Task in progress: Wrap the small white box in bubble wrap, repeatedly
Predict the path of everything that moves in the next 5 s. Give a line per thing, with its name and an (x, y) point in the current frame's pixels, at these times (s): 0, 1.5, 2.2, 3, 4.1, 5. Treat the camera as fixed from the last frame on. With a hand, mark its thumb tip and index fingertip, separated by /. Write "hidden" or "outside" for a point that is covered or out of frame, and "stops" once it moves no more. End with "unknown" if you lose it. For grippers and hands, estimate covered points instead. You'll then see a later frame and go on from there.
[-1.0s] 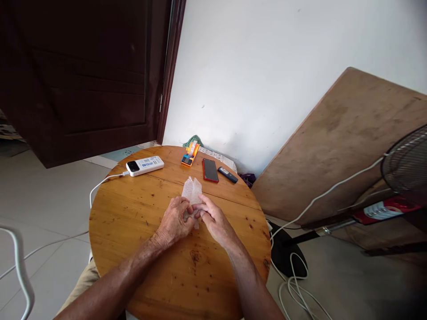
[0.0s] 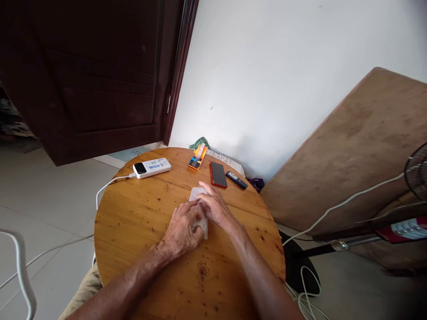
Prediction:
sheet of bubble wrap: (199, 210) (200, 218) (202, 227) (204, 227) (203, 233) (201, 228)
left hand: (195, 229)/(202, 220) (193, 223)/(193, 208) (199, 226)/(195, 224) (200, 232)/(203, 219) (205, 226)/(201, 220) (198, 214)/(195, 200)
right hand: (204, 204)/(196, 203) (207, 217)/(200, 214) (200, 242)/(197, 225) (206, 220)/(201, 220) (204, 227)/(202, 223) (206, 220)/(199, 222)

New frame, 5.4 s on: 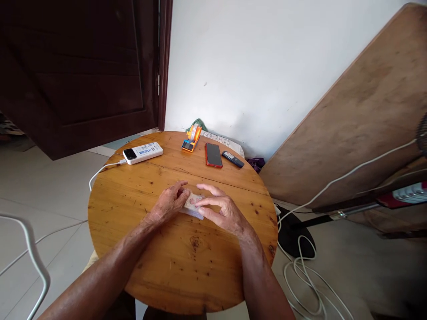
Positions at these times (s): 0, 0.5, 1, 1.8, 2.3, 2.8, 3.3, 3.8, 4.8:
sheet of bubble wrap: (193, 205) (192, 204) (191, 203) (194, 201) (193, 203) (194, 203) (195, 200) (195, 203) (188, 215)
left hand: (189, 192)/(189, 184) (183, 194)/(183, 182) (189, 211)/(188, 184) (188, 206)/(185, 179) (178, 189)/(179, 182) (179, 199)/(186, 187) (188, 195)/(188, 187) (192, 205)/(193, 185) (189, 192)/(183, 199)
right hand: (202, 207)/(196, 206) (205, 204)/(200, 192) (199, 212)/(194, 203) (199, 211)/(198, 182) (202, 203)/(199, 193) (202, 199)/(201, 193) (205, 192)/(202, 195) (205, 191)/(201, 194) (216, 188)/(215, 194)

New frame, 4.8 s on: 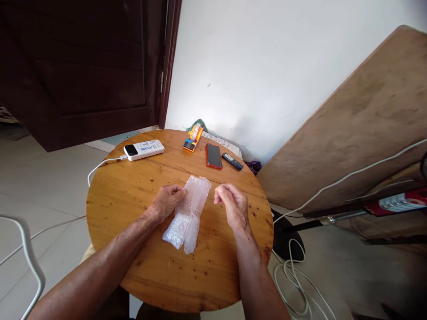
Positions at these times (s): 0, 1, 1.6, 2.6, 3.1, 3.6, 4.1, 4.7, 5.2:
sheet of bubble wrap: (188, 213) (200, 198) (199, 198) (197, 218) (192, 210) stops
small white box with red logo: hidden (186, 211) (196, 206) (195, 207) (234, 198) stops
left hand: (190, 191)/(183, 198) (186, 195)/(180, 179) (173, 181)/(171, 172) (182, 210)/(191, 185) (187, 224)/(193, 193) (185, 223)/(191, 193) (181, 215)/(185, 190) (189, 235)/(196, 209) (189, 235)/(194, 211)
right hand: (217, 188)/(215, 194) (214, 187)/(212, 189) (226, 186)/(226, 179) (197, 219)/(192, 193) (235, 195)/(238, 182) (197, 202)/(195, 190) (201, 199)/(202, 187) (203, 198)/(202, 188) (233, 199)/(236, 185)

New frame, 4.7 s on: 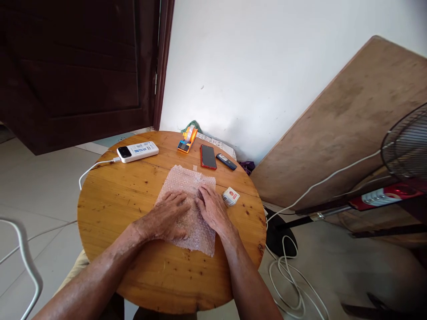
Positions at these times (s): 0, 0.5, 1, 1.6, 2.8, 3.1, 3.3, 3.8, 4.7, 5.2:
sheet of bubble wrap: (190, 209) (189, 209) (189, 212) (186, 206) (189, 195) (188, 193) (190, 193) (192, 195) (190, 197) (185, 188)
small white box with red logo: (231, 196) (229, 195) (193, 200) (193, 201) (192, 202) (192, 202) (193, 203) (195, 205) (192, 208) hidden
left hand: (184, 235)/(191, 209) (184, 235)/(189, 211) (178, 210)/(184, 206) (171, 201)/(177, 202) (182, 224)/(185, 212) (182, 207)/(188, 207) (186, 203)/(188, 205) (189, 202)/(190, 205) (187, 203)/(186, 205) (190, 201)/(188, 202)
right hand: (198, 198)/(197, 188) (227, 198)/(230, 185) (195, 206)/(191, 188) (195, 209)/(192, 191) (206, 194)/(198, 187) (206, 192)/(194, 193) (212, 190)/(196, 194) (207, 199)/(209, 204) (206, 201)/(207, 203) (186, 214)/(187, 213)

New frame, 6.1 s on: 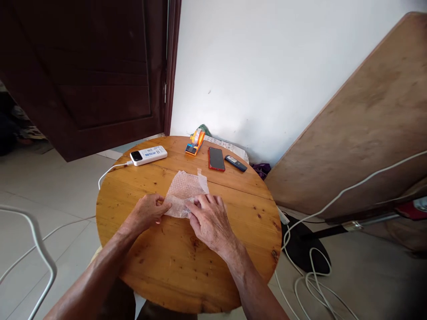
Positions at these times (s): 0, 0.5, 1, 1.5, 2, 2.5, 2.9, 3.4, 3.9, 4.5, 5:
sheet of bubble wrap: (185, 196) (195, 189) (199, 187) (203, 197) (204, 199) (203, 198) (201, 197) (199, 193) stops
left hand: (170, 203)/(169, 205) (190, 206)/(190, 207) (193, 211)/(198, 215) (194, 212)/(198, 212) (195, 211)/(198, 212) (194, 211)/(198, 211) (196, 211)/(199, 212) (198, 211)/(200, 213) (194, 210)/(197, 200) (203, 209)/(192, 212) (195, 210)/(196, 205)
right hand: (192, 213)/(187, 209) (195, 213)/(189, 200) (206, 218)/(194, 194) (216, 201)/(208, 194) (216, 202)/(220, 193) (213, 208)/(211, 192) (206, 201)/(208, 189) (206, 200)/(206, 188) (207, 206)/(204, 188) stops

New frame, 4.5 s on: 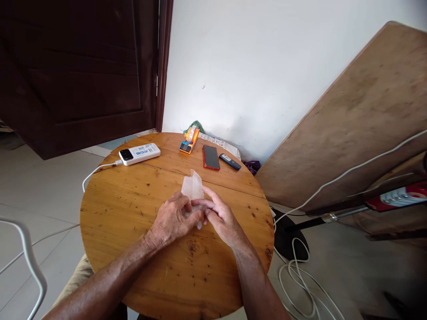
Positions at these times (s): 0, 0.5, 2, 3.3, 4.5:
sheet of bubble wrap: (193, 194) (193, 195) (194, 193) (194, 205) (194, 206)
left hand: (200, 211)/(188, 215) (191, 212)/(191, 207) (191, 213)/(196, 212) (189, 209)/(184, 195) (192, 210)/(191, 200)
right hand: (204, 209)/(201, 187) (204, 208)/(201, 186) (196, 188)/(199, 190) (199, 205)/(196, 206) (196, 207)/(192, 203)

